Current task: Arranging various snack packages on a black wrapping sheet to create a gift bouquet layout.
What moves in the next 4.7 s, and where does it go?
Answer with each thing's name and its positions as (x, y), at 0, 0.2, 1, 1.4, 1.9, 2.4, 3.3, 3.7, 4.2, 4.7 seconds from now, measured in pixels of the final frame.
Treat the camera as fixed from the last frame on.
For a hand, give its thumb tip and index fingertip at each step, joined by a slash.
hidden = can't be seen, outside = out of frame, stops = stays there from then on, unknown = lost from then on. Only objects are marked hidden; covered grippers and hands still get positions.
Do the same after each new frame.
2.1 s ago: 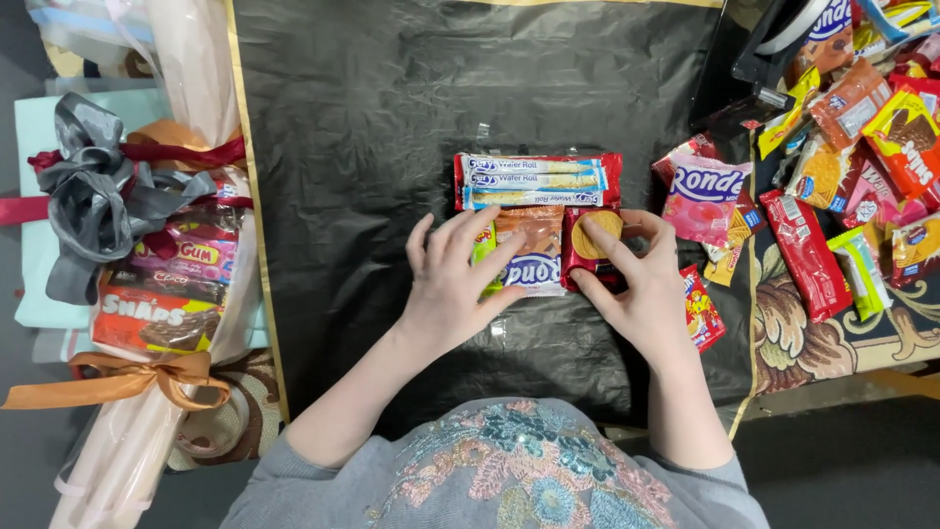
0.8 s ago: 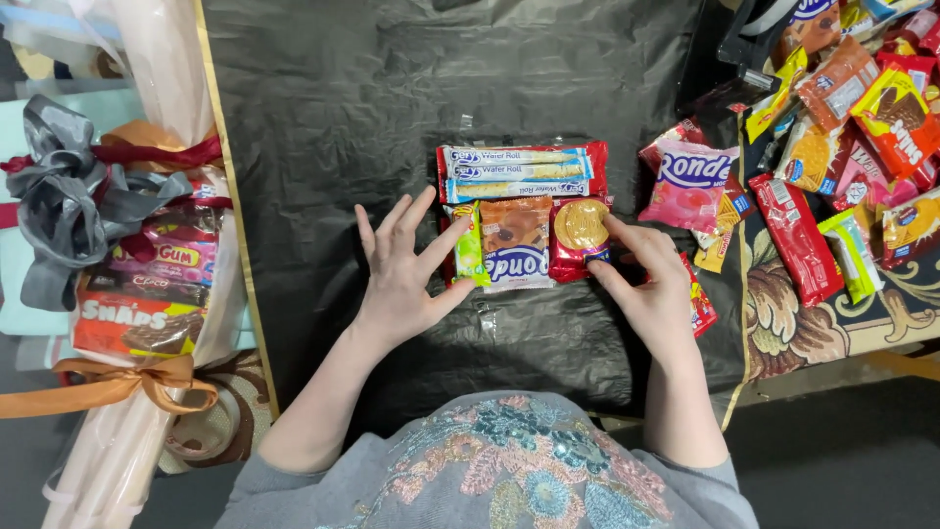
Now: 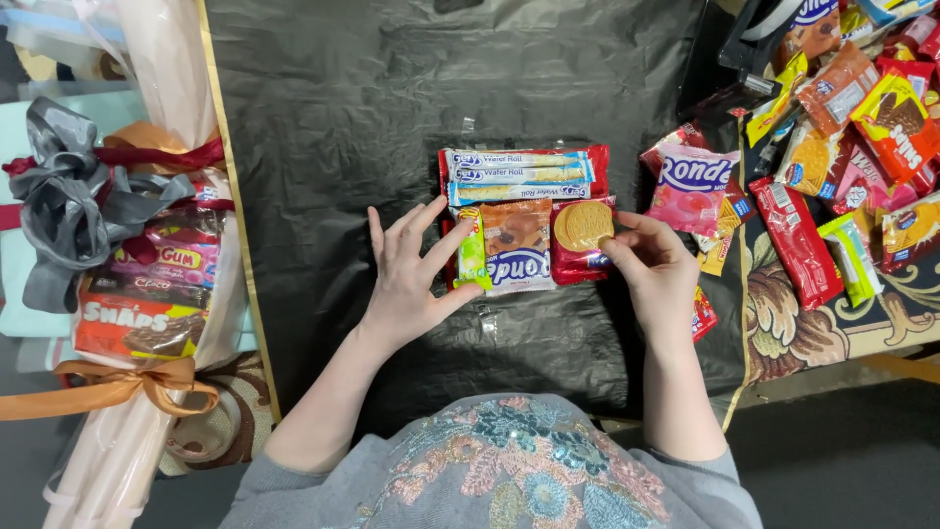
red round-biscuit packet: (583, 238) (651, 228) (781, 232) stops
pink Ronde packet: (692, 188) (692, 188) (685, 191) (593, 242) (588, 239) (637, 224) (542, 249) (529, 242) stops
brown Ronde packet: (517, 245) (517, 245) (517, 245) (517, 245) (517, 245) (518, 249) (467, 227) (471, 235) (608, 262) (591, 239)
left hand: (484, 289)/(472, 225) (484, 290)/(472, 226) (494, 284)/(489, 239) (490, 285)/(498, 243) (492, 286)/(496, 244) (524, 311)/(524, 226) (463, 285)/(485, 237) (480, 286)/(488, 245) (573, 328)/(574, 261) (535, 273)/(526, 230)
right hand: (599, 242)/(621, 215) (666, 232)/(685, 220) (701, 201)/(710, 206) (618, 254)/(624, 251) (601, 251)/(619, 249) (650, 236)/(662, 235) (556, 263)/(568, 258) (543, 260)/(561, 250) (624, 257)/(634, 239) (602, 236)/(610, 223)

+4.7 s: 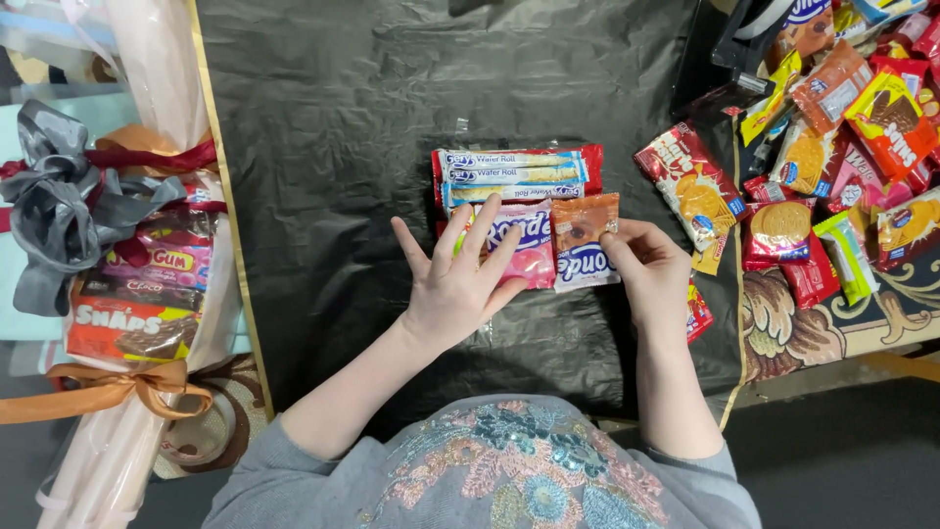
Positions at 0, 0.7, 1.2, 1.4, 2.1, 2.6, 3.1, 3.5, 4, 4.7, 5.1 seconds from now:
left hand: (530, 275)/(520, 232) (461, 261)/(444, 222) (468, 263)/(449, 224) (476, 264)/(450, 212) (471, 270)/(449, 224) (464, 264)/(447, 254) (468, 263)/(445, 252) (467, 262)/(446, 272) (466, 264)/(443, 273) (476, 267)/(447, 228) (471, 267)/(448, 234)
right hand: (597, 237)/(605, 225) (555, 269)/(587, 217) (521, 281)/(542, 228) (587, 282)/(625, 213) (576, 286)/(592, 228) (582, 279)/(607, 220) (574, 277)/(596, 220) (518, 283)/(522, 234) (508, 280)/(509, 236) (588, 273)/(608, 218) (590, 270)/(613, 215)

